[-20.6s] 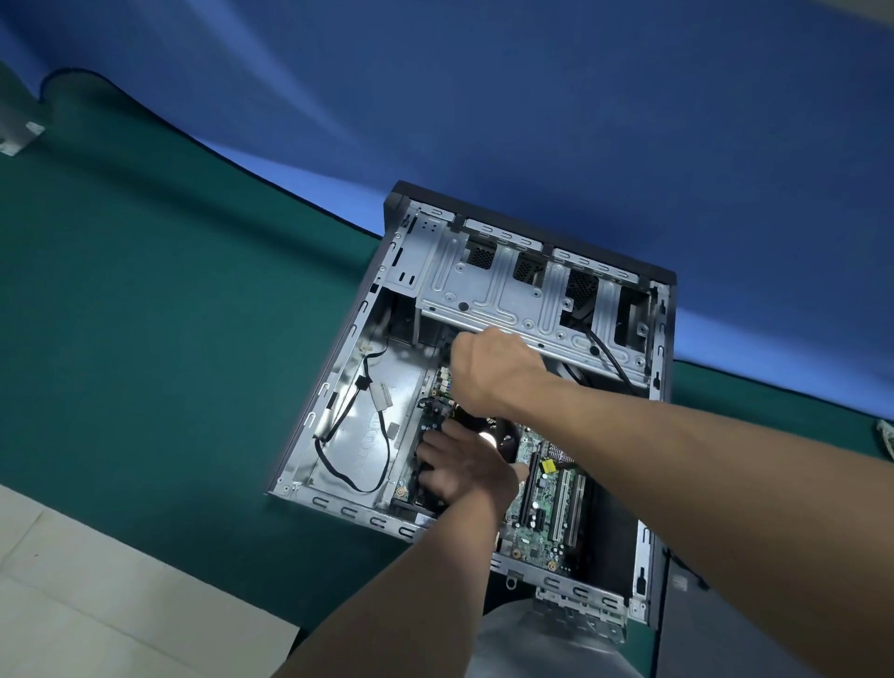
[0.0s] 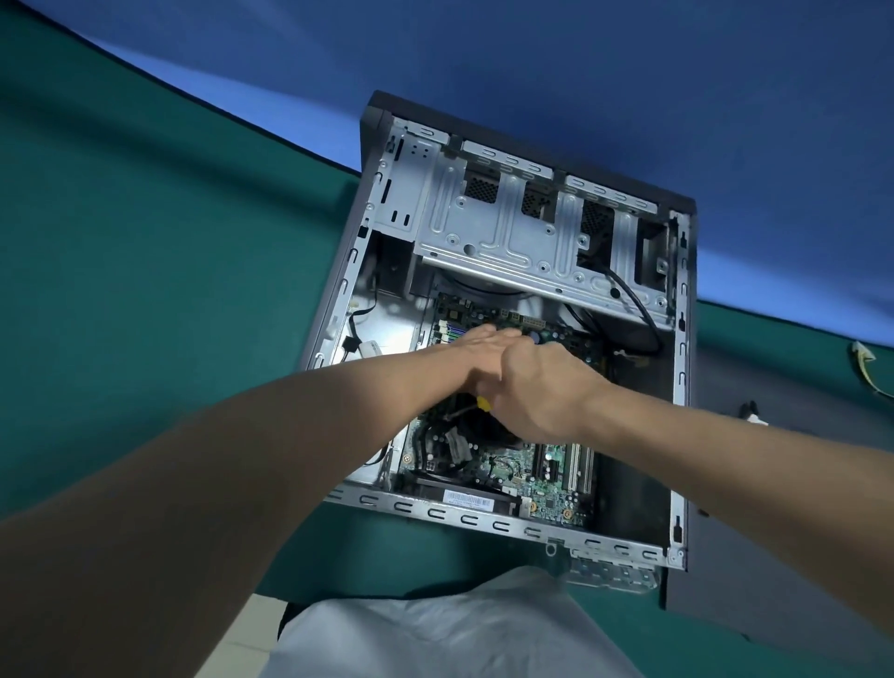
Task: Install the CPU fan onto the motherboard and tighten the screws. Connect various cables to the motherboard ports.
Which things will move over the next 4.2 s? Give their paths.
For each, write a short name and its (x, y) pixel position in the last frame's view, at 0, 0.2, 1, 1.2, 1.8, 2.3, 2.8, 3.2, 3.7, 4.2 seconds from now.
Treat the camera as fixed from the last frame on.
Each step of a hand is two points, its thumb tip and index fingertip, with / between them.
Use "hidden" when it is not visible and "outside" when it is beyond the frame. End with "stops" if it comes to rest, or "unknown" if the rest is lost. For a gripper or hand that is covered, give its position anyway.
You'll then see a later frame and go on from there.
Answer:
yellow-handled screwdriver: (483, 403) (559, 395) (702, 387) (735, 408) (633, 465) (661, 481) stops
green RAM stick: hidden hidden hidden hidden hidden (757, 535) (757, 535) (757, 535) (757, 535) (741, 514)
right hand: (485, 366)/(496, 351) (553, 389)/(587, 407) (723, 404)/(690, 406) (747, 429)/(712, 447) (641, 476)/(642, 466) (664, 487)/(669, 482) (610, 465)/(615, 444) (704, 450)/(697, 444) (656, 544)/(648, 541) (649, 509)/(649, 505)

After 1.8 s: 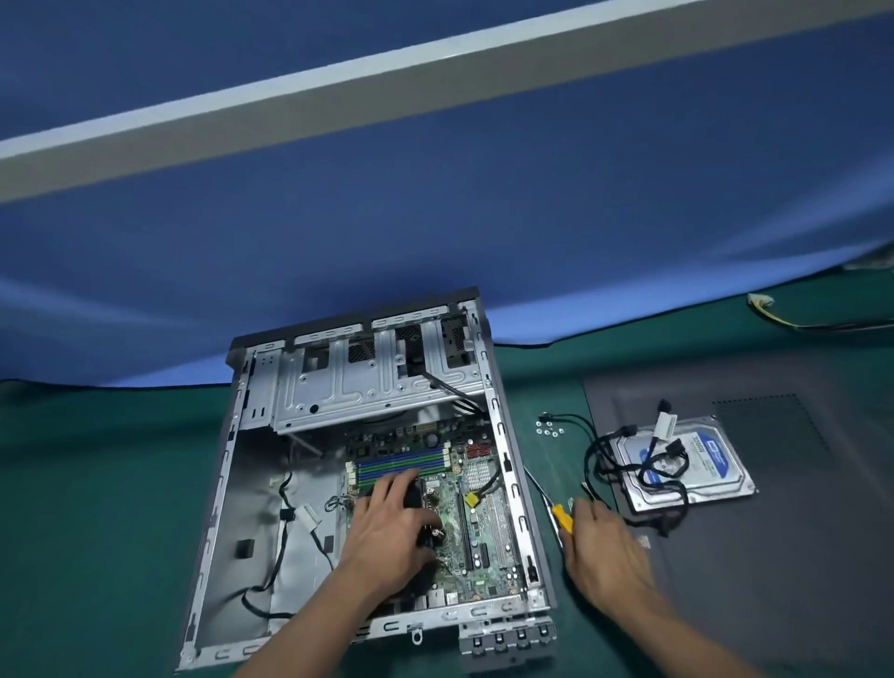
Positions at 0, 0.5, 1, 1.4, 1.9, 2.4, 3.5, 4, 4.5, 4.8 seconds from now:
yellow-handled screwdriver: (559, 514) (588, 519) (590, 519) (590, 519) (590, 519) (590, 519) hidden hidden hidden hidden
green RAM stick: hidden (577, 545) (577, 545) (577, 545) (577, 545) (568, 530) (353, 452) (323, 446) (322, 451) (327, 453)
left hand: (439, 551)/(443, 510) (445, 548)/(446, 506) (398, 515)/(392, 500) (416, 537)/(405, 485) (413, 538)/(400, 490) (408, 530)/(393, 486) (355, 475)/(351, 448) (340, 465)/(347, 468) (351, 468)/(352, 470) (350, 466)/(352, 471)
right hand: (568, 523)/(570, 511) (587, 524)/(602, 516) (464, 531)/(465, 510) (579, 474)/(578, 471) (614, 590)/(608, 589) (594, 553)/(599, 549) (457, 465)/(444, 454) (411, 444)/(400, 448) (390, 444)/(382, 439) (396, 444)/(382, 435)

